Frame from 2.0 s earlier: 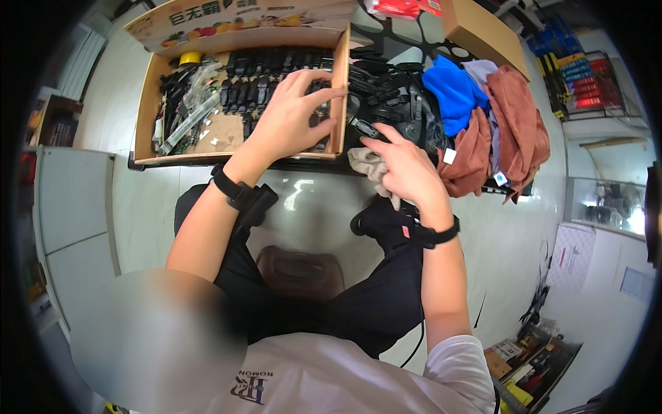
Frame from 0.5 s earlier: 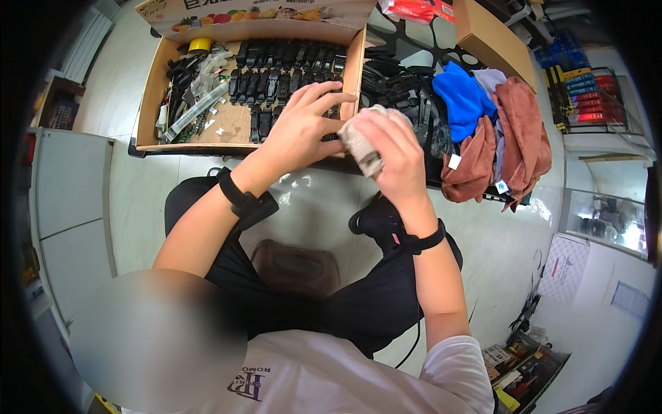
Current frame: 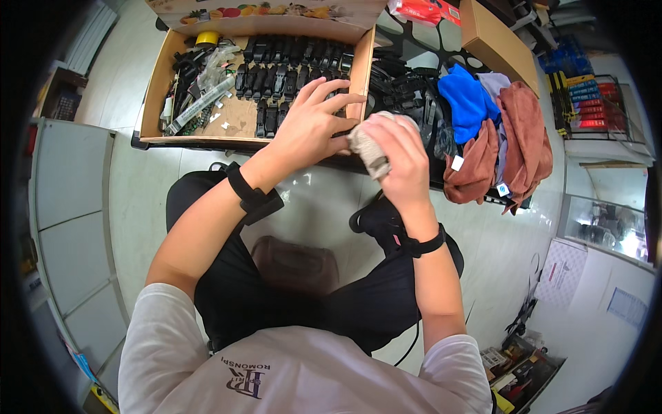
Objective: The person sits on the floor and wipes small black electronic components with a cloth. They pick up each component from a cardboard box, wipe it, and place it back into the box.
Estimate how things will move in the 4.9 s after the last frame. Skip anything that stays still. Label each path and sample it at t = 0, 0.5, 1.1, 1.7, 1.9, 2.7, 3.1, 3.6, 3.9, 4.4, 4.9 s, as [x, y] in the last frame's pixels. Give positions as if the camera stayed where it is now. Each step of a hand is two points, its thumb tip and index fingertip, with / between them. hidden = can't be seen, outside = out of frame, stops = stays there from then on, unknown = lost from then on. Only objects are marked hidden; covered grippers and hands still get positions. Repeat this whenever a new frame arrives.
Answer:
beige wiping cloth: [370, 146] [393, 139] [382, 146] [371, 150] [400, 136] [386, 146] [375, 154] [374, 151] [377, 143] stops
black wristband-like device: hidden [365, 131] [356, 131] [351, 129] [368, 128] [357, 127] [361, 114] [349, 116] [351, 118] [349, 120] [335, 114]
left hand: [346, 138]/[356, 124] [351, 139]/[356, 125] [349, 137]/[355, 122] [349, 133]/[352, 120] [348, 132]/[351, 121] [349, 137]/[356, 120] [352, 121]/[358, 108] [350, 134]/[356, 103] [345, 131]/[345, 109] [343, 131]/[346, 113] [330, 123]/[334, 104]
right hand: [372, 149]/[367, 126] [398, 141]/[394, 118] [386, 147]/[382, 122] [380, 152]/[370, 128] [406, 139]/[400, 115] [386, 147]/[380, 118] [369, 156]/[370, 123] [372, 150]/[370, 121] [379, 148]/[369, 122] [379, 147]/[384, 124] [384, 143]/[383, 124]

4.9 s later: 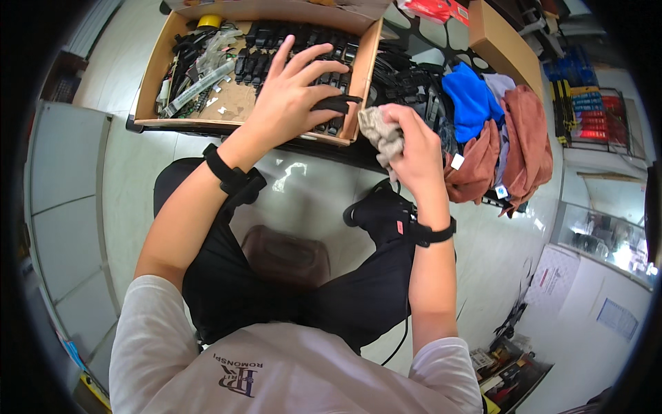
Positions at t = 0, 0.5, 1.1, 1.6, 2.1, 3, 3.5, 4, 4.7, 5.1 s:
beige wiping cloth: [381, 136] [371, 150] [353, 139] [346, 133] [375, 117] [388, 135] [391, 139] [381, 135] [368, 149] [350, 138]
black wristband-like device: [336, 103] [338, 116] [329, 112] [325, 110] [338, 100] [359, 98] [352, 114] [346, 114] [344, 104] [345, 107]
left hand: [330, 113]/[336, 93] [335, 132]/[348, 107] [338, 117]/[351, 99] [337, 110]/[351, 96] [336, 104]/[355, 88] [345, 110]/[355, 88] [351, 127]/[343, 105] [350, 126]/[341, 106] [343, 111]/[339, 95] [339, 114]/[347, 98]
right hand: [384, 137]/[385, 116] [378, 149]/[372, 127] [350, 136]/[341, 106] [352, 129]/[337, 106] [383, 117]/[372, 90] [384, 133]/[385, 103] [392, 139]/[383, 112] [393, 138]/[375, 117] [380, 147]/[367, 129] [360, 141]/[345, 116]

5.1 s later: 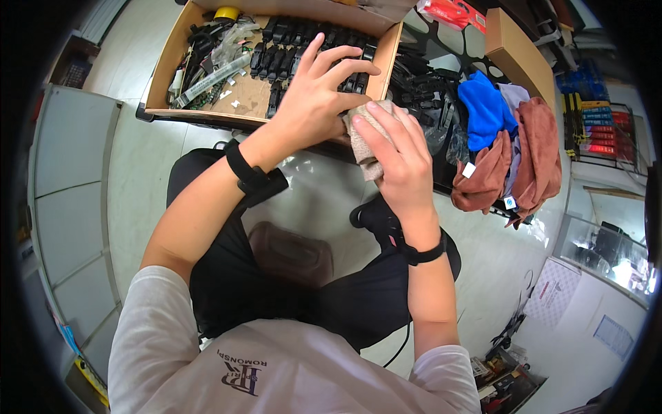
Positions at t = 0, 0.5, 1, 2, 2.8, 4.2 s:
beige wiping cloth: [364, 139] [396, 128] [402, 125] [376, 134] [369, 129] [359, 142]
black wristband-like device: [360, 106] [361, 111] [363, 100] [347, 113] [339, 108] [343, 108]
right hand: [374, 142]/[361, 116] [395, 128]/[394, 102] [400, 127]/[399, 98] [382, 134]/[371, 109] [370, 133]/[360, 109] [362, 146]/[350, 123]

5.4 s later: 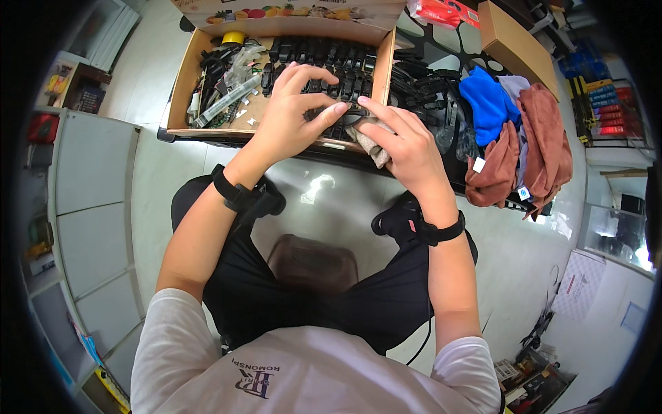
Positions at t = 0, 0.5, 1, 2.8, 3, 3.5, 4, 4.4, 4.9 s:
beige wiping cloth: [370, 143] [364, 149] [360, 149] [356, 140] [390, 133] [431, 137] [432, 136] [397, 152] [376, 155]
black wristband-like device: [350, 115] [338, 130] [332, 125] hidden hidden hidden hidden hidden hidden
black wristband-like device: hidden hidden hidden hidden hidden hidden [443, 106] [370, 118] [366, 128]
left hand: [341, 111]/[334, 105] [336, 114]/[328, 117] [332, 136]/[332, 110] [329, 138]/[352, 113] [350, 125]/[366, 99] [358, 121]/[370, 104] [353, 112]/[367, 94] [373, 127]/[379, 97] [364, 143]/[378, 129]
right hand: [379, 140]/[366, 129] [367, 146]/[355, 138] [364, 140]/[350, 131] [368, 133]/[353, 98] [402, 140]/[394, 101] [438, 142]/[433, 113] [440, 145]/[438, 112] [399, 152]/[385, 132] [387, 154]/[374, 124]

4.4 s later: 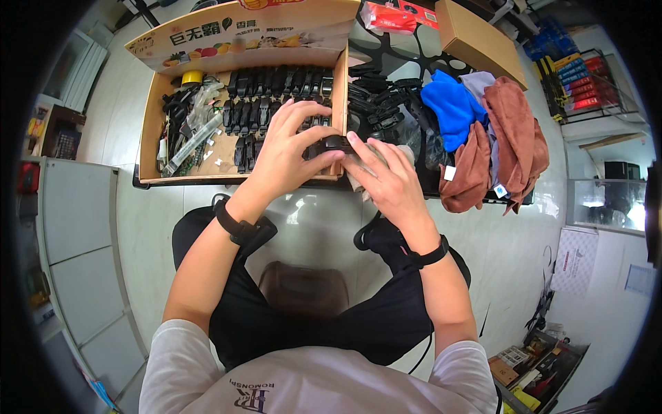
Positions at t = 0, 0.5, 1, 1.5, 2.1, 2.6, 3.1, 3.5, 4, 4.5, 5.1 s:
beige wiping cloth: [362, 176] [339, 186] [354, 190] [341, 195] [347, 176] [366, 167] [372, 159] [366, 163] [376, 170] [359, 190] [361, 184]
black wristband-like device: [331, 146] [329, 156] [327, 166] [323, 161] [319, 156] [330, 152] [333, 156] [330, 155] [340, 152] [338, 159] [331, 156]
left hand: [335, 155]/[336, 124] [329, 171]/[340, 155] [331, 168]/[340, 154] [329, 167]/[340, 157] [321, 160]/[328, 144] [327, 161]/[332, 144] [324, 161]/[334, 145] [328, 162]/[333, 145] [321, 158]/[332, 143] [315, 157]/[331, 146] [335, 166]/[329, 147]
right hand: [365, 175]/[348, 157] [351, 182]/[333, 156] [359, 188]/[347, 165] [350, 192]/[330, 178] [352, 176]/[337, 154] [369, 170]/[361, 145] [376, 163]/[366, 137] [371, 169]/[359, 139] [377, 169]/[366, 146] [369, 188]/[344, 173] [373, 180]/[352, 164]

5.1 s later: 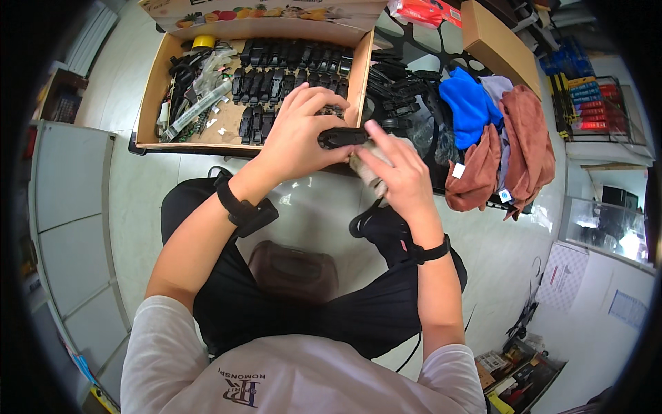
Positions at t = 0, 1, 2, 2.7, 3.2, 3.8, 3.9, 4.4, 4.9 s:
beige wiping cloth: [369, 170] [360, 155] [363, 163] [365, 176] [352, 165] [363, 162] [368, 160] [353, 157] [366, 156]
left hand: [345, 147]/[342, 127] [340, 149]/[345, 133] [338, 151]/[347, 133] [345, 145]/[353, 122] [339, 145]/[347, 132] [343, 144]/[350, 132] [349, 147]/[354, 133] [335, 140]/[343, 127] [345, 149]/[349, 132]
right hand: [382, 167]/[363, 147] [369, 154]/[357, 131] [366, 162]/[360, 135] [375, 170]/[356, 152] [359, 171]/[339, 151] [364, 160]/[353, 140] [367, 159]/[358, 137] [356, 161]/[340, 142] [369, 154]/[360, 137]

